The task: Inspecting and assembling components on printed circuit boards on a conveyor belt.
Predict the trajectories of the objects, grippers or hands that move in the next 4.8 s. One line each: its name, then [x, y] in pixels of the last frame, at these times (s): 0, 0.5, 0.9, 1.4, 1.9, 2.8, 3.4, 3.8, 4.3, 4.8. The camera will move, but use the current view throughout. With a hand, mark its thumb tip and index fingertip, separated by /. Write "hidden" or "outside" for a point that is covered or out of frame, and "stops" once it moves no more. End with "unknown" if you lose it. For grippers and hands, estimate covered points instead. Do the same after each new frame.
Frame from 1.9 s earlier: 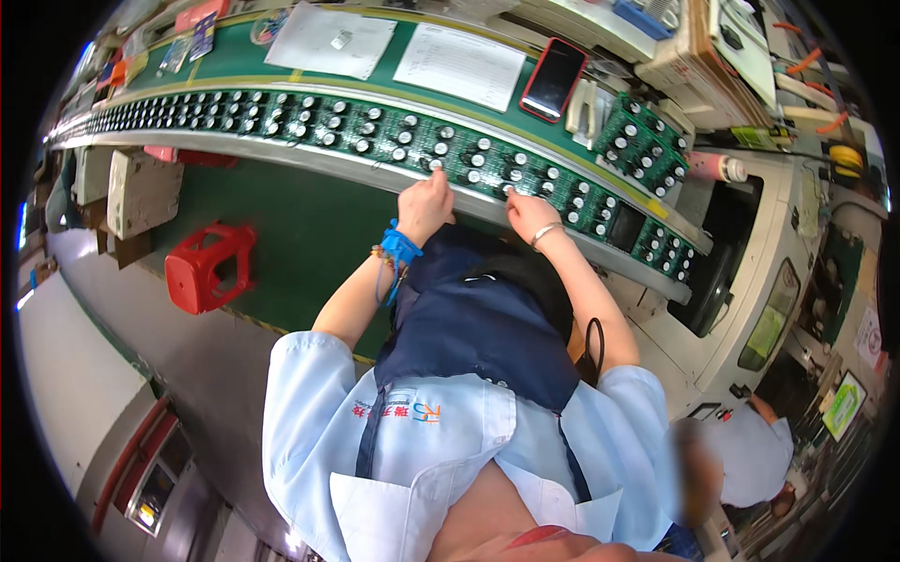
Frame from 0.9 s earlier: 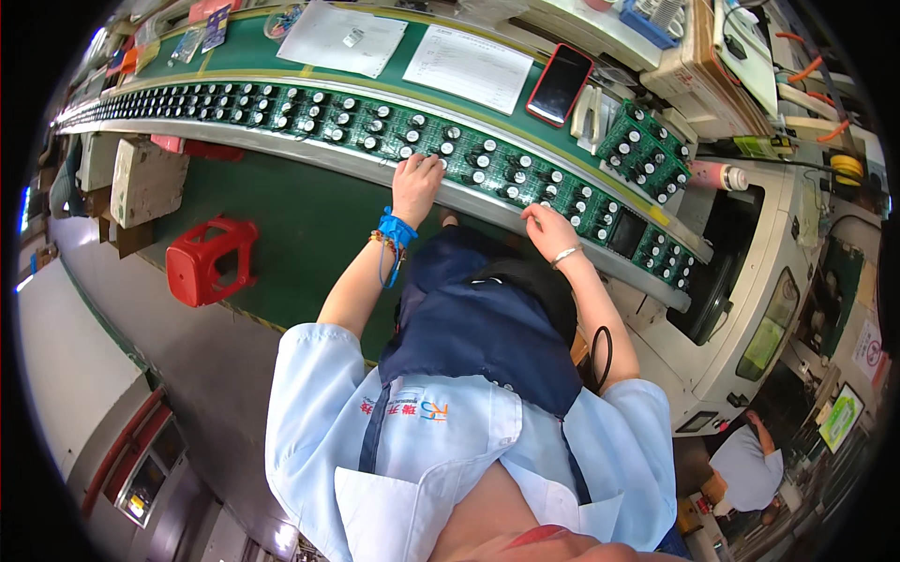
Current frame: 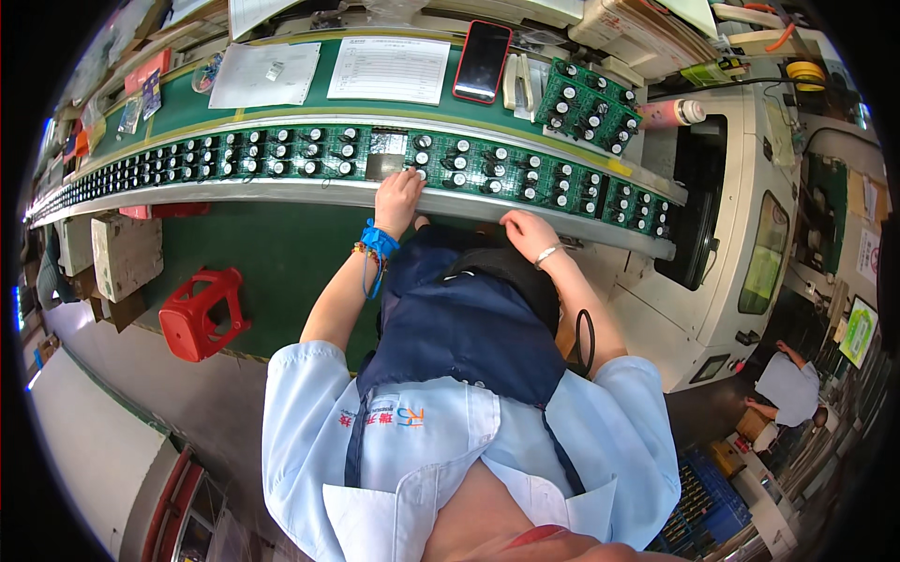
left hand: [422, 184]/[419, 176] [430, 201]/[430, 187] [457, 214]/[459, 205] [504, 221]/[501, 211] [498, 216]/[495, 209] [451, 212]/[450, 203] [437, 203]/[435, 193] [413, 197]/[406, 189] [406, 200]/[400, 196] [371, 194]/[364, 187]
right hand: [509, 222]/[506, 221] [555, 224]/[556, 205] [542, 219]/[544, 206] [531, 219]/[530, 202] [531, 216]/[531, 200] [509, 189]/[508, 178] [505, 172]/[504, 161] [443, 188]/[427, 164] [409, 180]/[397, 155] [394, 169]/[379, 151]

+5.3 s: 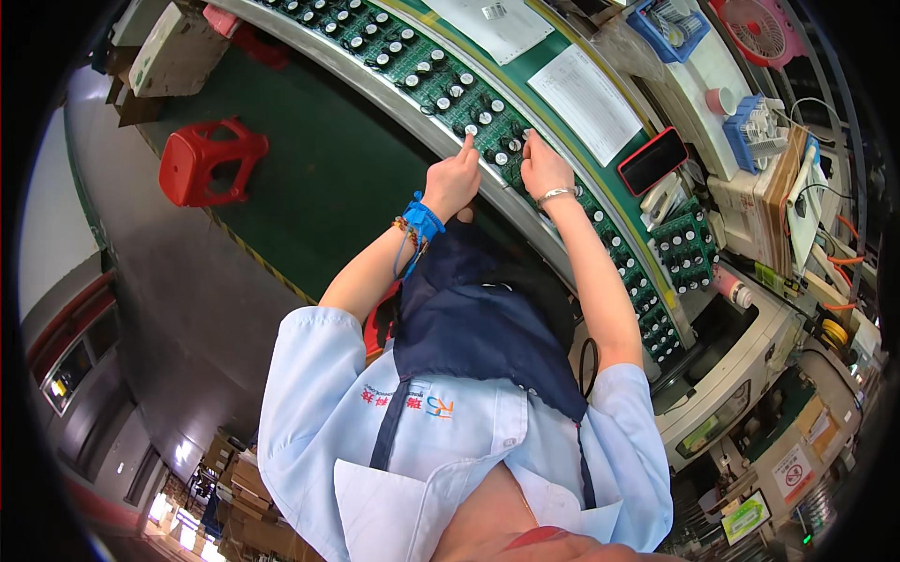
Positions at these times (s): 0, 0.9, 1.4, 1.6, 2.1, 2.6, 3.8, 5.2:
left hand: [474, 165]/[471, 158] [453, 130]/[449, 121] [473, 113]/[471, 98] [478, 111]/[476, 97] [442, 97]/[440, 85] [432, 89]/[430, 75] [391, 87]/[389, 70] [605, 309]/[611, 307]

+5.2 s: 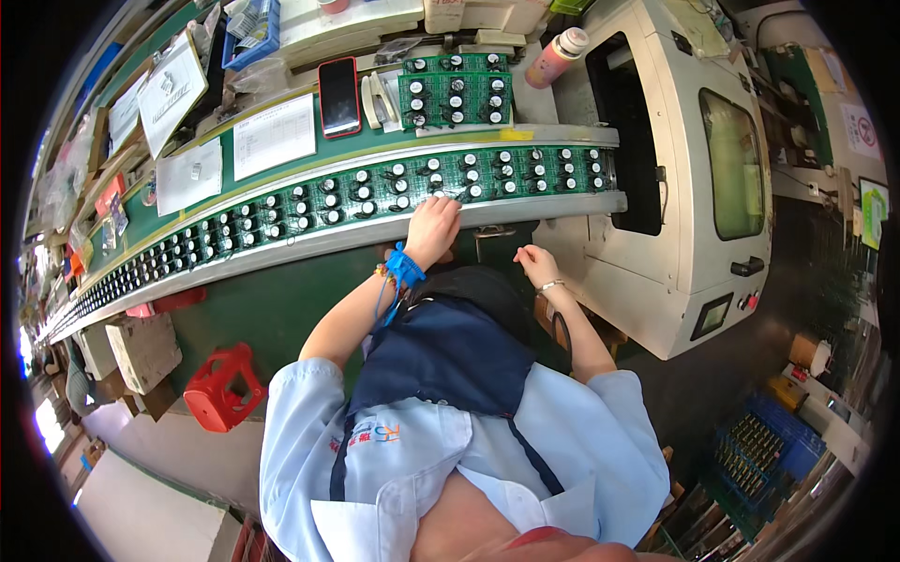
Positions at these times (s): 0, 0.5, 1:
left hand: [457, 218]/[457, 211] [481, 203]/[482, 194] [477, 203]/[478, 199]
right hand: [518, 249]/[519, 260] [532, 223]/[531, 231] [583, 188]/[580, 189]

